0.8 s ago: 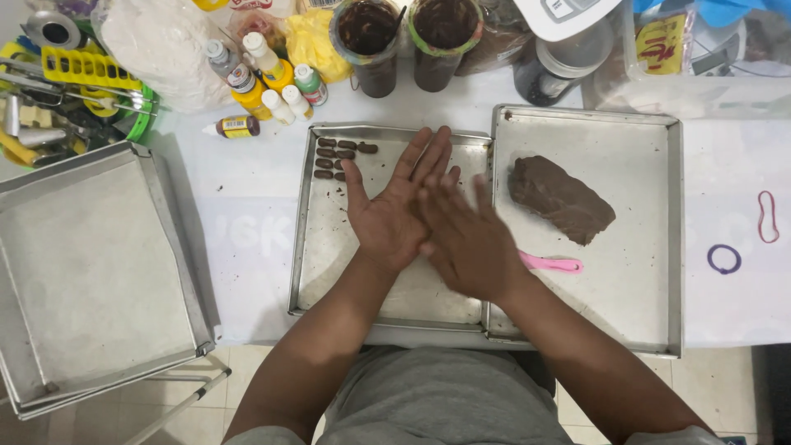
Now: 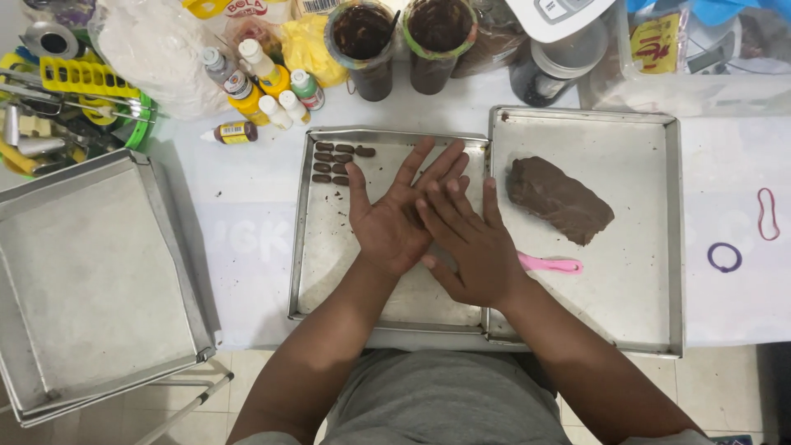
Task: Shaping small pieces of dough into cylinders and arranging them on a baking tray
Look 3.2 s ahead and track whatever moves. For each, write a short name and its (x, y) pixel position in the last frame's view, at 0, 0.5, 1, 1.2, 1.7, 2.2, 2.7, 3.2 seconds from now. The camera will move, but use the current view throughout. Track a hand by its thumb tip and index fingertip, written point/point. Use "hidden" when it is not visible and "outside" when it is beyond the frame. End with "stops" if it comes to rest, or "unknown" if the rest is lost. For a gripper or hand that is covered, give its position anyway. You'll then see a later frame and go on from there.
small brown dough piece: hidden (431, 228) (433, 230) (433, 231) (424, 220) (421, 218) (417, 216) (422, 221)
left hand: (347, 166)/(432, 135) (398, 165)/(473, 168) (408, 166)/(479, 175) (409, 167)/(477, 175) (372, 160)/(452, 147) (355, 164)/(438, 137) (350, 167)/(440, 138) (377, 160)/(456, 152)
right hand: (419, 257)/(417, 201) (429, 246)/(426, 210) (428, 241)/(428, 213) (429, 240)/(430, 215) (423, 242)/(418, 202) (412, 263)/(401, 213) (432, 236)/(435, 182) (439, 231)/(430, 197)

